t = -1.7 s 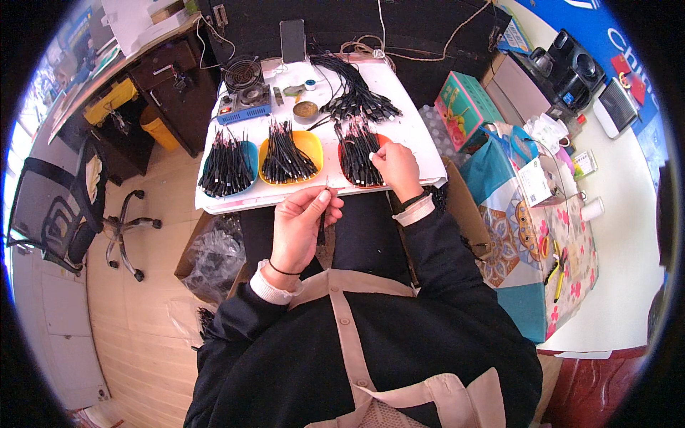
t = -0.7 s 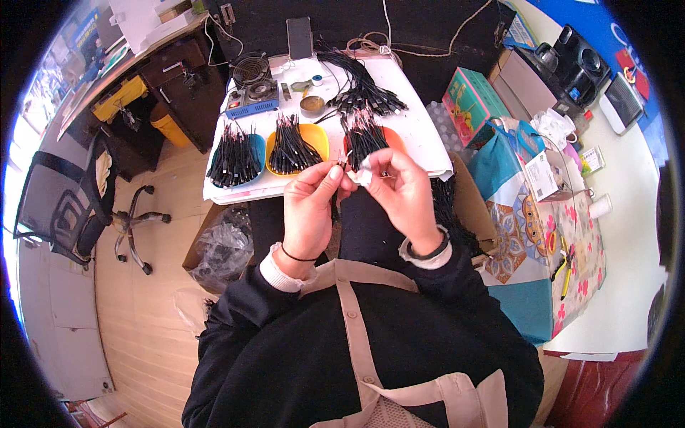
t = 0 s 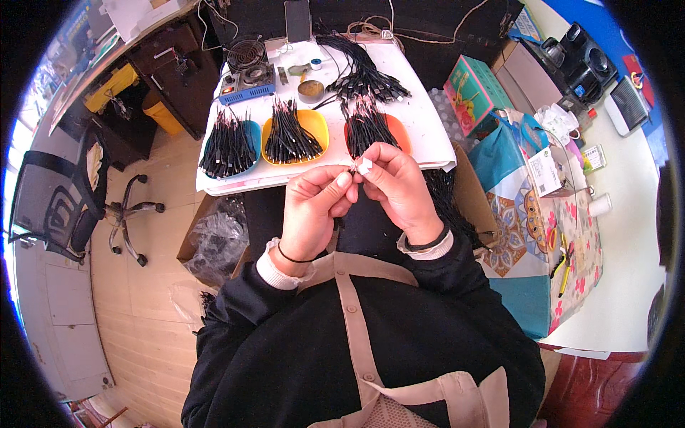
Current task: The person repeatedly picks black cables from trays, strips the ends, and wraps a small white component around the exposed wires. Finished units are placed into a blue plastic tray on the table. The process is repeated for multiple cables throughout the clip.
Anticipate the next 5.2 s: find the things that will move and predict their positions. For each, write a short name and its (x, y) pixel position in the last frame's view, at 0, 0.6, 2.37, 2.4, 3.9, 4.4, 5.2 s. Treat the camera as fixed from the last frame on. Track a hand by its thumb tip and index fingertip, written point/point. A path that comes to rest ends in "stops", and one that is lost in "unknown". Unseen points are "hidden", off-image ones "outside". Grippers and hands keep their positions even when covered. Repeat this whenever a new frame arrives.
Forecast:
bundle of black cables: (347, 187) (343, 186) (262, 103) (258, 107) (339, 195) (351, 207) (352, 210)
left hand: (345, 177)/(357, 176) (340, 180)/(351, 181) (248, 77)/(263, 76) (237, 73)/(254, 72) (335, 193)/(348, 194) (347, 210)/(359, 206) (352, 213)/(364, 211)
right hand: (364, 163)/(363, 165) (360, 172)/(358, 158) (324, 219)/(329, 212) (324, 227)/(328, 220) (357, 184)/(354, 177) (366, 194)/(356, 184) (360, 191)/(351, 179)

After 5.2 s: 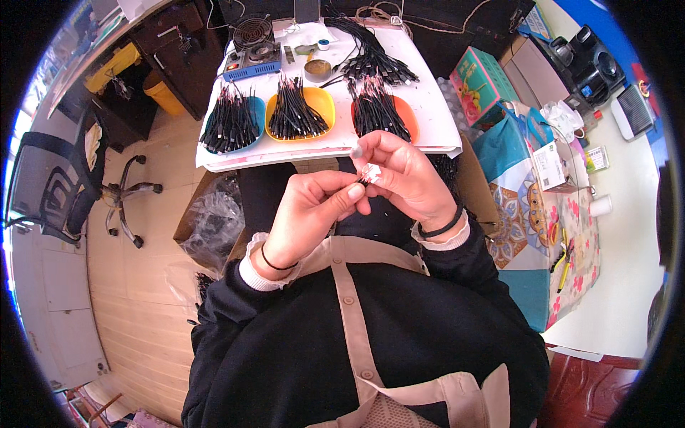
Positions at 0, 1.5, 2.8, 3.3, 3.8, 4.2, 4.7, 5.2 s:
bundle of black cables: (360, 186) (353, 209) (353, 211) (348, 221) (345, 228) (349, 227) stops
left hand: (359, 189)/(372, 188) (350, 213)/(356, 223) (351, 219)/(356, 216) (346, 227)/(351, 234) (340, 231)/(349, 225) (342, 231)/(350, 221) stops
right hand: (370, 166)/(360, 155) (379, 214)/(370, 195) (380, 212)/(381, 196) (374, 224)/(371, 207) (383, 197)/(384, 194) (366, 226)/(368, 214) (372, 222)/(369, 218) (365, 224)/(360, 228)

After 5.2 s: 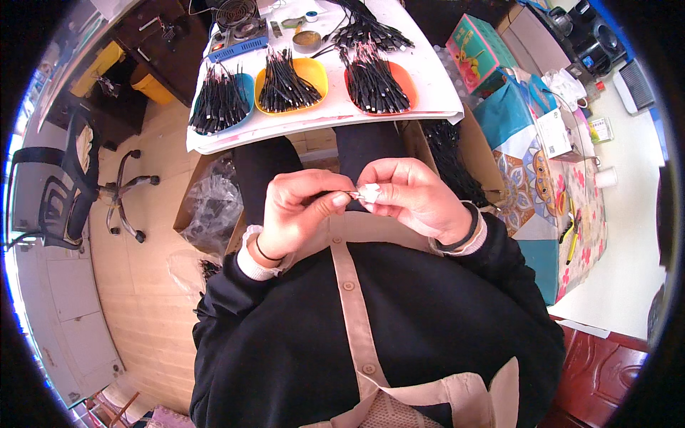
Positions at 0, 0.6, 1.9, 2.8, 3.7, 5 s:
bundle of black cables: (351, 196) (353, 207) (297, 26) (286, 57) (223, 47) (323, 43)
left hand: (347, 202)/(352, 194) (349, 215)/(360, 203) (299, 26)/(301, 25) (293, 49)/(293, 50) (232, 39)/(230, 39) (335, 22)/(339, 21)
right hand: (366, 193)/(361, 198) (362, 208)/(364, 200) (339, 179)/(342, 173) (338, 178)/(345, 174) (337, 182)/(345, 176) (310, 109)/(304, 95)

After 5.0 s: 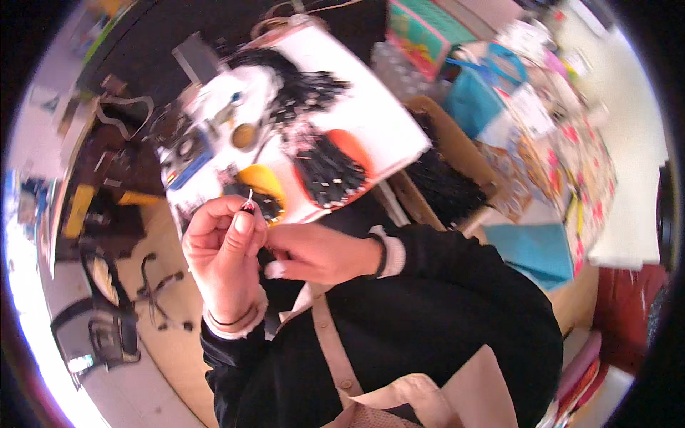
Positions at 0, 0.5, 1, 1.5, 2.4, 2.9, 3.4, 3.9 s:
bundle of black cables: (248, 212) (588, 135) hidden hidden hidden hidden hidden hidden
short black cable: hidden hidden hidden (203, 220) (206, 249) (241, 252) (254, 253) (253, 239)
short black cable: hidden hidden hidden hidden (256, 198) (247, 227) (253, 241) (255, 234)
left hand: (243, 213)/(246, 199) (257, 236)/(259, 221) (221, 218)/(218, 215) (211, 214)/(208, 220) (200, 241)/(207, 237) (213, 227)/(221, 217) (241, 234)/(252, 230) (256, 235)/(264, 229)
right hand: (273, 270)/(263, 251) (573, 158)/(559, 147) (422, 147)/(421, 146) (356, 162)/(348, 161) (259, 196)/(267, 191) (273, 247)/(277, 241) (266, 219)/(261, 209) (256, 231)/(260, 227)

